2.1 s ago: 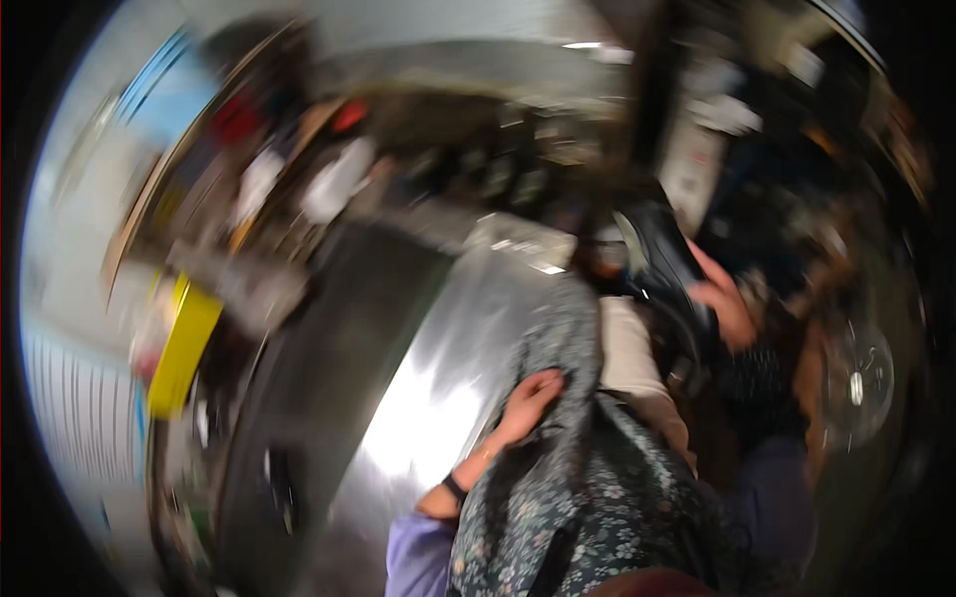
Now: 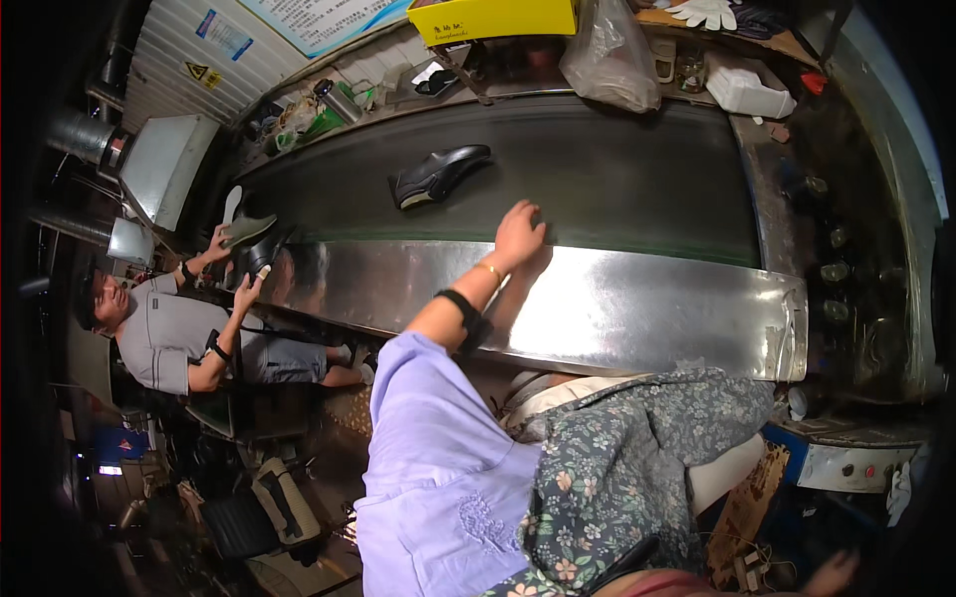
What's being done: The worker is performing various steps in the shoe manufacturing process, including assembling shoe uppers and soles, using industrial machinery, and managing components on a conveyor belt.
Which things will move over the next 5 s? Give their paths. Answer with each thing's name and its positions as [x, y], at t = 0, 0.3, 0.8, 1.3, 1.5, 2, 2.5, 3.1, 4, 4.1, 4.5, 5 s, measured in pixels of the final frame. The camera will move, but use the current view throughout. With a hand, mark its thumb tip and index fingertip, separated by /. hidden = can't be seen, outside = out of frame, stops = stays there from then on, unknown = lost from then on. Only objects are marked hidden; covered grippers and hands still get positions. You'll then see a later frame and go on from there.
black leather shoe on a last with white insole: [438, 176] [436, 177] [462, 163] [604, 248] [722, 398] [687, 455] [693, 457] [696, 462] [701, 460] [703, 458] [701, 425] [715, 432]
left hand: [542, 226]/[536, 208] [506, 174]/[502, 150] [477, 184]/[444, 167] [606, 277]/[613, 256] [684, 412]/[716, 347] [779, 380]/[780, 394] [769, 413]/[781, 390] [737, 417]/[747, 388] [737, 418]/[742, 394] [740, 415]/[745, 396] [744, 386]/[715, 374] [697, 437]/[697, 394]
right hand: [835, 533]/[846, 525] [736, 484]/[745, 476] [724, 490]/[734, 472] [780, 368]/[784, 352] [840, 377]/[839, 352] [780, 421]/[786, 406] [781, 409]/[784, 398] [741, 455]/[729, 444] [699, 473]/[703, 464] [701, 461]/[714, 451] [708, 427]/[726, 428] [717, 439]/[738, 426]

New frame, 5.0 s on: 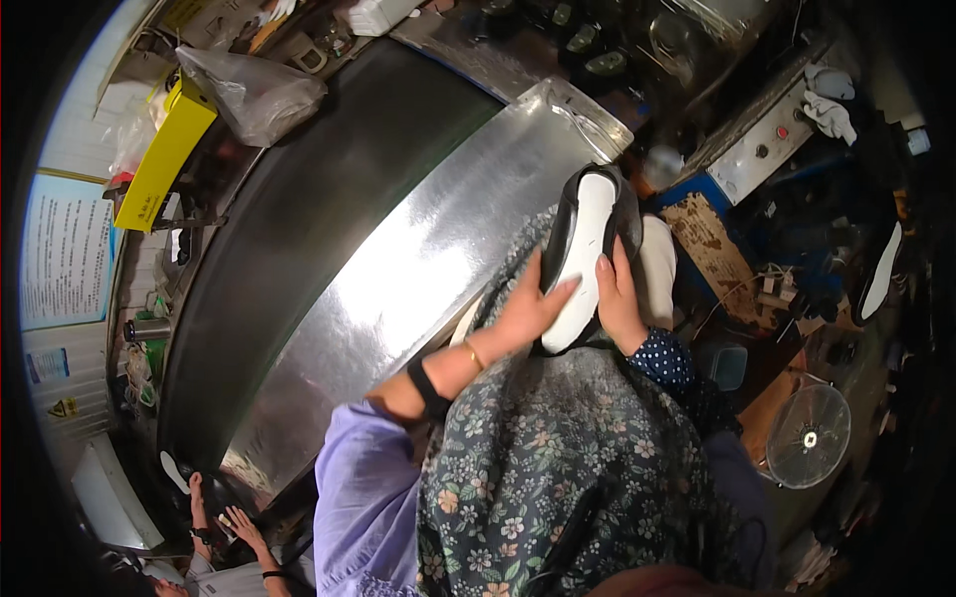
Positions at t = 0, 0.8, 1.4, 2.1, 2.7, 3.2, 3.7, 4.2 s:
black leather shoe on a last with white insole: [877, 270] [885, 255] [693, 191] [595, 267] [518, 34] stops
black leather shoe on a last with white insole: [583, 257] [468, 218] [454, 217] [454, 217] [455, 207] [753, 187] [894, 264] [891, 269]
left hand: [578, 275]/[546, 245] [481, 293]/[470, 252] [602, 188]/[623, 181] [404, 204]/[403, 200] [468, 195]/[438, 168] [572, 265]/[583, 225] [531, 261]/[535, 250] [552, 272]/[555, 263]
right hand: [598, 257]/[609, 229] [858, 271]/[887, 262] [661, 289]/[738, 241] [638, 306]/[679, 270] [519, 171]/[518, 155] [765, 258]/[777, 200] [878, 279]/[900, 272] [868, 289]/[892, 279]

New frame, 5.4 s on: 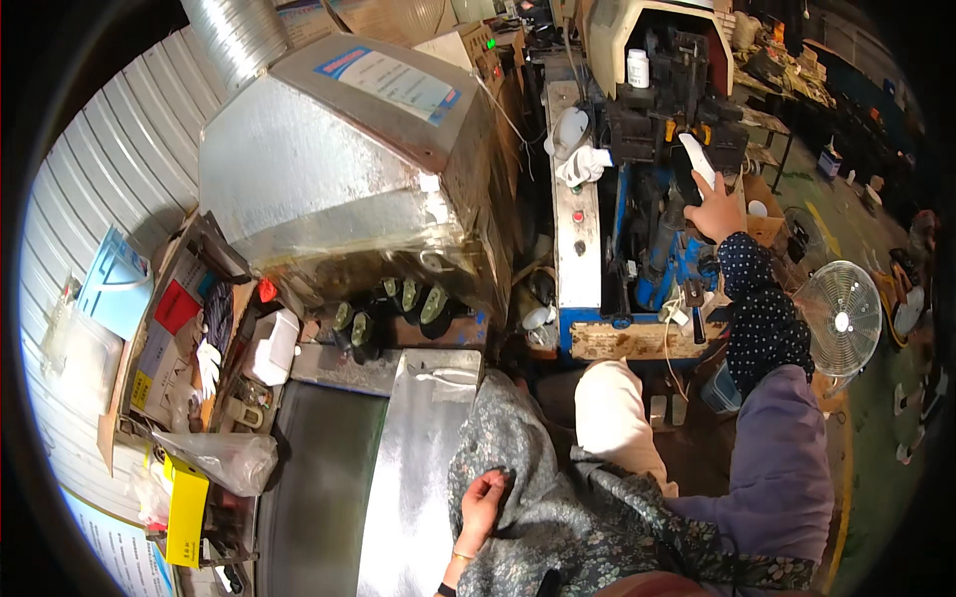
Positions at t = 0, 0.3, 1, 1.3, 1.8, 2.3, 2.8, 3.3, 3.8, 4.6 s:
black leather shoe on a last with white insole: [693, 167] [690, 154] [692, 147] [694, 146] [699, 144] [694, 145] [691, 147] [704, 189] [444, 425] [442, 389]
left hand: [499, 481]/[502, 474] [496, 480]/[499, 477] [494, 477]/[496, 473] [494, 476]/[497, 473] [494, 476]/[496, 472] [502, 476]/[504, 473] [503, 482]/[505, 473] [496, 481]/[499, 474] [432, 429]/[465, 400] [423, 487]/[402, 474]
right hand: [692, 211]/[696, 172] [688, 195]/[693, 158] [689, 187]/[693, 149] [689, 188]/[693, 149] [692, 173]/[693, 137] [690, 165]/[697, 135] [688, 172]/[695, 141] [701, 225]/[717, 179] [521, 469]/[509, 400] [500, 333]/[496, 334]

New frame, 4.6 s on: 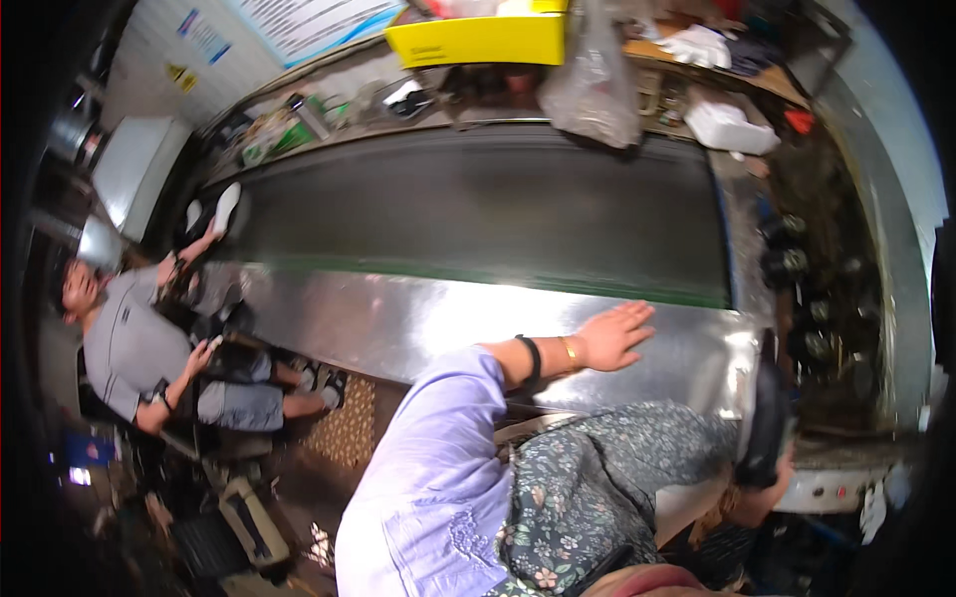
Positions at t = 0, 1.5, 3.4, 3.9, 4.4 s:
black leather shoe on a last with white insole: [763, 410] [785, 294] stops
right hand: [791, 454]/[786, 437] [671, 338]/[675, 318] unknown

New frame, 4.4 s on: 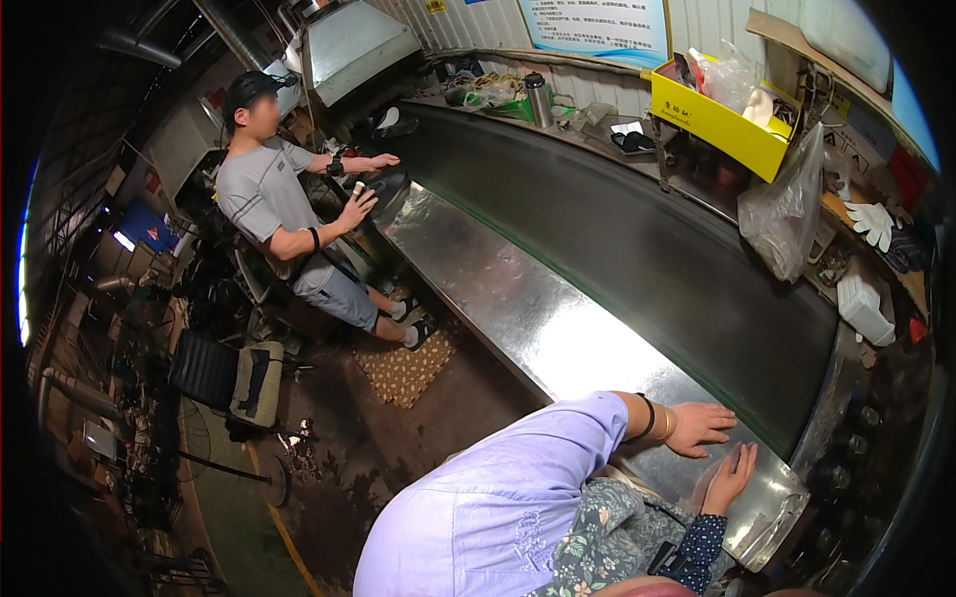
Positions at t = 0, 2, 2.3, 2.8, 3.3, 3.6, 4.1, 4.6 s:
left hand: [700, 456]/[726, 438] [705, 450]/[728, 434] [697, 454]/[721, 438] [692, 451]/[715, 437] [701, 444]/[725, 431] [708, 441]/[730, 425] [709, 438]/[730, 423] [701, 451]/[724, 436]
right hand: [731, 462]/[745, 446] [788, 490]/[810, 497] [822, 462]/[830, 492] [789, 503]/[804, 503] [638, 565]/[635, 565] [650, 571]/[661, 567] outside [642, 578]/[658, 589]

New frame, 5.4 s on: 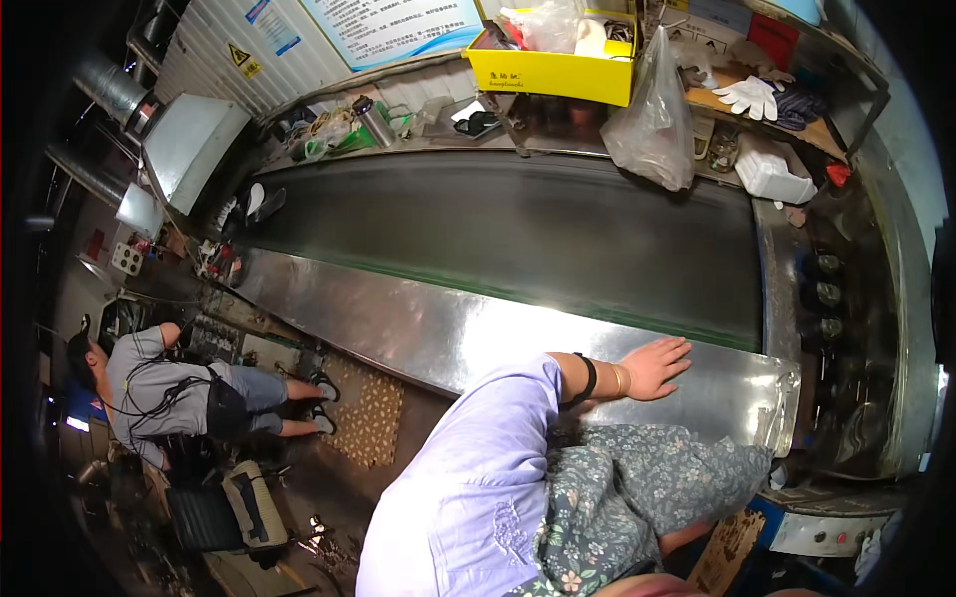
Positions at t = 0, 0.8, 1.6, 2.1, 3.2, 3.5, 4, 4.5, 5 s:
black leather shoe on a last with white insole: hidden hidden [441, 218] [443, 210] [735, 472] [683, 530] [682, 534] [710, 537] [700, 534]
left hand: [674, 387]/[688, 361] [673, 387]/[687, 360] [673, 387]/[687, 359] [504, 238]/[476, 212] [668, 492]/[712, 423] [712, 531]/[751, 465] [710, 523]/[745, 474] [713, 523]/[758, 486] [724, 500]/[744, 482]
right hand: [697, 488]/[719, 488] [701, 484]/[721, 482] [699, 488]/[718, 486] [700, 499]/[718, 497] [829, 478]/[838, 447] [751, 506]/[760, 486] [744, 506]/[757, 484] [705, 520]/[735, 506] [721, 541]/[711, 512]

